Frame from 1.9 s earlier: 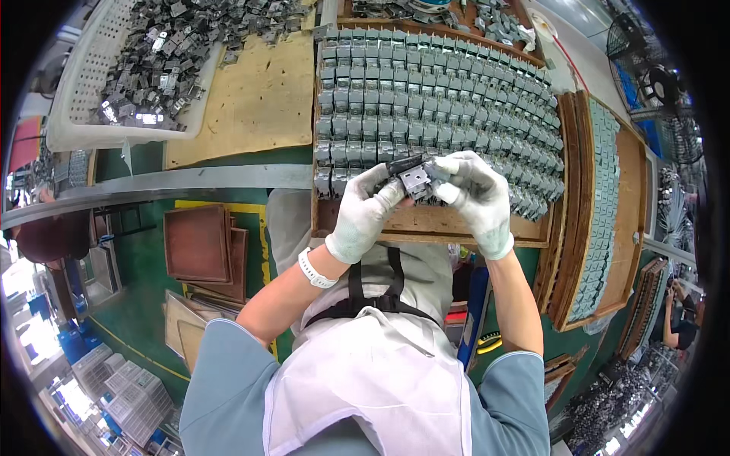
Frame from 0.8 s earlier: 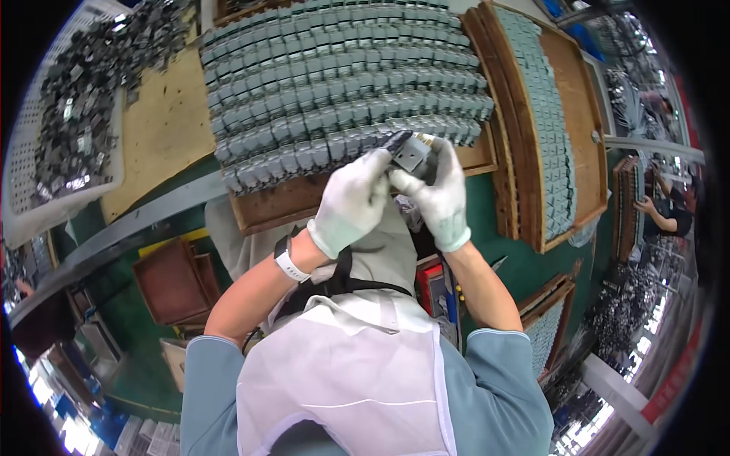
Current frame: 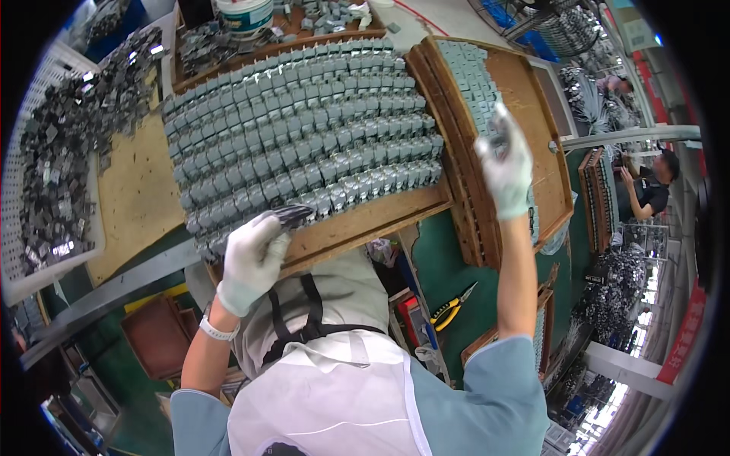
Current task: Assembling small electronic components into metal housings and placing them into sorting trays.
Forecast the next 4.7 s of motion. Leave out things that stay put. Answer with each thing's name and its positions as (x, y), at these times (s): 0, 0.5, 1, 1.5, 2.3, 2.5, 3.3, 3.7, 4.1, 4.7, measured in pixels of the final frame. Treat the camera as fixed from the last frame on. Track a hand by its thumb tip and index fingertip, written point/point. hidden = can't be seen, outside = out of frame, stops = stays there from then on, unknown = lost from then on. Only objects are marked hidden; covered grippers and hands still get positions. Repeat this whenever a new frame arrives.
bunch of loose metal housings: hidden (127, 89) (157, 79) (132, 182) (122, 195) stops
square metal housing: hidden hidden hidden hidden (143, 193) (206, 196) (290, 225) (293, 234) (308, 243) (328, 245)
small grey electronic component: hidden hidden hidden hidden (370, 170) (326, 195) (299, 211) (305, 228) (322, 235) (342, 237)
left hand: (285, 233)/(281, 233) (121, 134)/(121, 118) (160, 64)/(155, 54) (133, 142)/(125, 127) (131, 191)/(138, 174) (203, 210)/(199, 181) (276, 235)/(281, 215) (276, 241)/(281, 230) (288, 249)/(296, 235) (310, 247)/(317, 232)
right hand: (480, 138)/(500, 103) (493, 51)/(492, 53) (533, 66)/(531, 62) (516, 69)/(512, 60) (371, 178)/(363, 155) (329, 207)/(318, 178) (307, 229)/(298, 208) (312, 238)/(310, 229) (317, 259)/(319, 223) (333, 261)/(337, 222)

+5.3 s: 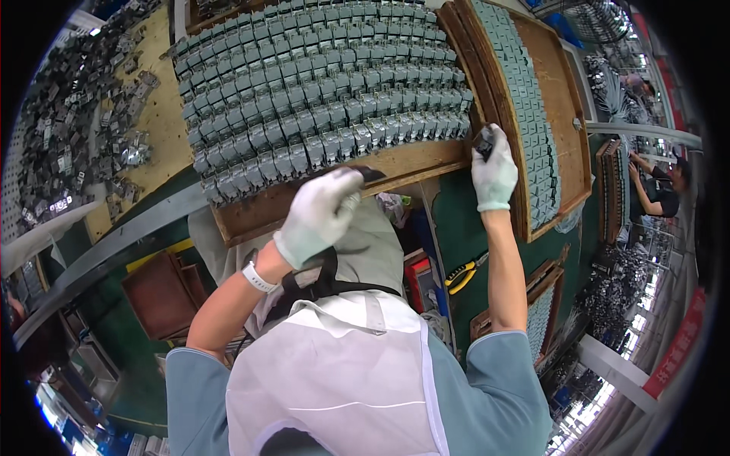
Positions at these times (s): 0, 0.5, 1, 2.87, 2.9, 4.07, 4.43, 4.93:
square metal housing: (484, 142) (466, 132) (464, 128) hidden hidden hidden hidden hidden
long red brush: hidden hidden hidden (301, 182) (305, 180) (482, 157) (527, 156) (465, 9)
left hand: (354, 197)/(363, 179) (429, 178)/(433, 159) (433, 173)/(435, 154) (209, 212)/(207, 195) (212, 213)/(209, 196) (322, 230)/(325, 220) (384, 200)/(391, 183) (414, 185)/(419, 160)
right hand: (476, 146)/(495, 125) (461, 141)/(474, 114) (462, 139)/(471, 105) (327, 194)/(323, 177) (327, 199)/(325, 178) (536, 148)/(522, 147) (572, 161)/(562, 161) (537, 18)/(520, 8)

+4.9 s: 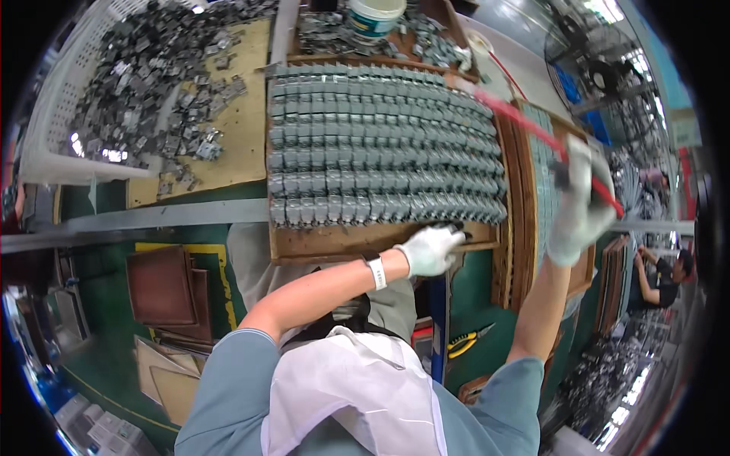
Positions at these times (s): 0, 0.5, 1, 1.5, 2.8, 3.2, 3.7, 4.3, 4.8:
long red brush: (536, 130) (442, 32) outside stops
square metal housing: hidden hidden (222, 138) (201, 153) (358, 225) (358, 234) (356, 259) (331, 238) (313, 236)
small grey electronic component: hidden hidden hidden (549, 120) (373, 219) (370, 230) (370, 254) (346, 243) (327, 233)
left hand: (450, 257)/(460, 238) (225, 149)/(215, 131) (230, 142)/(220, 131) (195, 155)/(199, 141) (344, 225)/(352, 219) (344, 233)/(352, 229) (339, 256)/(350, 244) (344, 256)/(325, 213) (306, 250)/(297, 233)
right hand: (583, 152)/(574, 141) (405, 44)/(408, 39) (571, 160)/(573, 155) (545, 114)/(550, 120) (374, 234)/(396, 234) (371, 247)/(377, 236) (360, 274)/(374, 246) (337, 240)/(329, 240) (324, 259)/(333, 222)

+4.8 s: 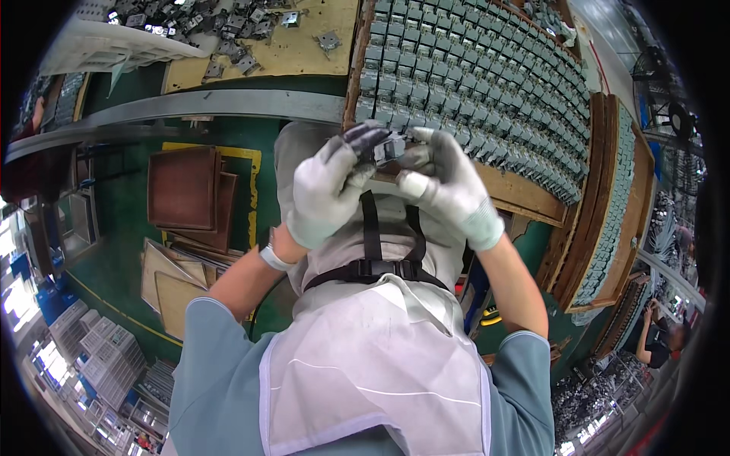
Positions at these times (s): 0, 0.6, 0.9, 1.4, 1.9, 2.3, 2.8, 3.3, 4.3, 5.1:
square metal housing: (389, 149) (364, 157) (358, 149) stops
square metal housing: (328, 41) (328, 41) (327, 41) (324, 40) (321, 39) (394, 95) (422, 135) (437, 143) (413, 182) (371, 151)
small grey electronic component: hidden hidden hidden (633, 142) (636, 139) (520, 117) (443, 128) (457, 137) (427, 166) hidden
left hand: (379, 163)/(375, 141) (302, 62)/(302, 44) (329, 52)/(326, 31) (315, 53)/(329, 28) (323, 47)/(315, 34) (399, 113)/(392, 75) (408, 134)/(420, 119) (416, 140)/(426, 132) (387, 191)/(397, 176) (271, 53)/(263, 35)
right hand: (403, 178)/(410, 141) (361, 176)/(363, 136) (359, 182)/(370, 131) (633, 139)/(634, 135) (638, 137)/(640, 133) (521, 128)/(517, 103) (445, 148)/(444, 124) (459, 155)/(462, 140) (397, 207)/(422, 161) (546, 145)/(559, 115)

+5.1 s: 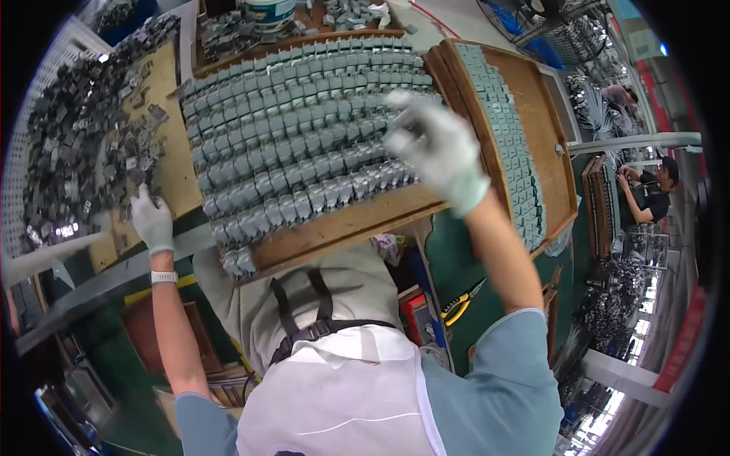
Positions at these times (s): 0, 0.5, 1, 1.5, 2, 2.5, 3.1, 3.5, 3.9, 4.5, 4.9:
square metal housing: hidden hidden hidden (240, 230) (266, 226) (276, 236) (286, 253) (288, 256) (262, 253) stops
small grey electronic component: hidden (494, 69) (483, 60) (265, 212) (278, 212) (291, 220) (305, 242) (297, 235) hidden hidden hidden
left hand: (155, 198)/(142, 186) (179, 210)/(168, 196) (188, 190)/(180, 161) (264, 229)/(249, 202) (257, 229)/(261, 204) (264, 241)/(263, 233) (271, 260)/(269, 248) (279, 276)/(279, 265) (212, 269)/(206, 258) (158, 190)/(149, 179) (157, 199)/(146, 187)
right hand: (387, 154)/(385, 116) (488, 67)/(487, 63) (480, 53)/(473, 44) (275, 219)/(263, 193) (289, 226)/(276, 205) (298, 238)/(305, 224) (303, 266)/(307, 231) (294, 280)/(297, 231) (279, 264)/(263, 231) (471, 108)/(472, 83) (500, 79)/(497, 70)

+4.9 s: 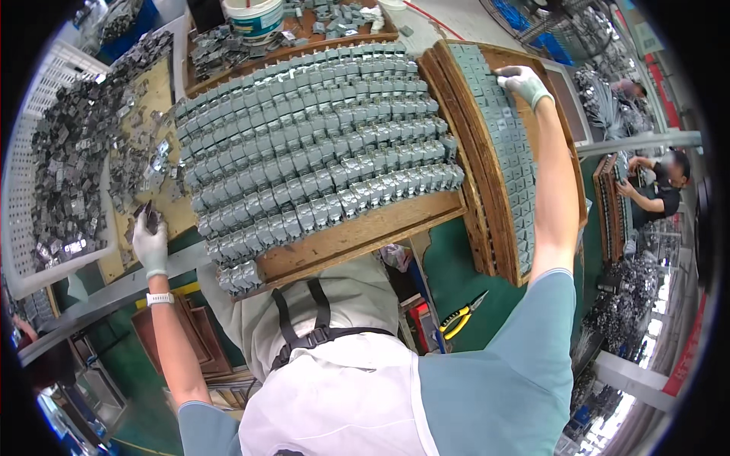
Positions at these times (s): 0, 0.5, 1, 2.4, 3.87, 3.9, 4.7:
square metal housing: (148, 214) (153, 236) (230, 243) (273, 239) (443, 257) (437, 257) (460, 256)
small grey electronic component: (500, 76) (482, 68) (284, 217) (285, 226) (455, 243) (449, 244) hidden
left hand: (160, 218)/(150, 206) (152, 240)/(148, 216) (222, 261)/(229, 215) (261, 253)/(258, 241) (336, 282)/(346, 254) (342, 284)/(349, 252) (298, 258)/(309, 235)
right hand: (501, 81)/(498, 71) (475, 75)/(473, 62) (276, 234)/(276, 205) (280, 273)/(282, 211) (419, 281)/(446, 233) (411, 281)/(439, 233) (454, 248)/(474, 235)

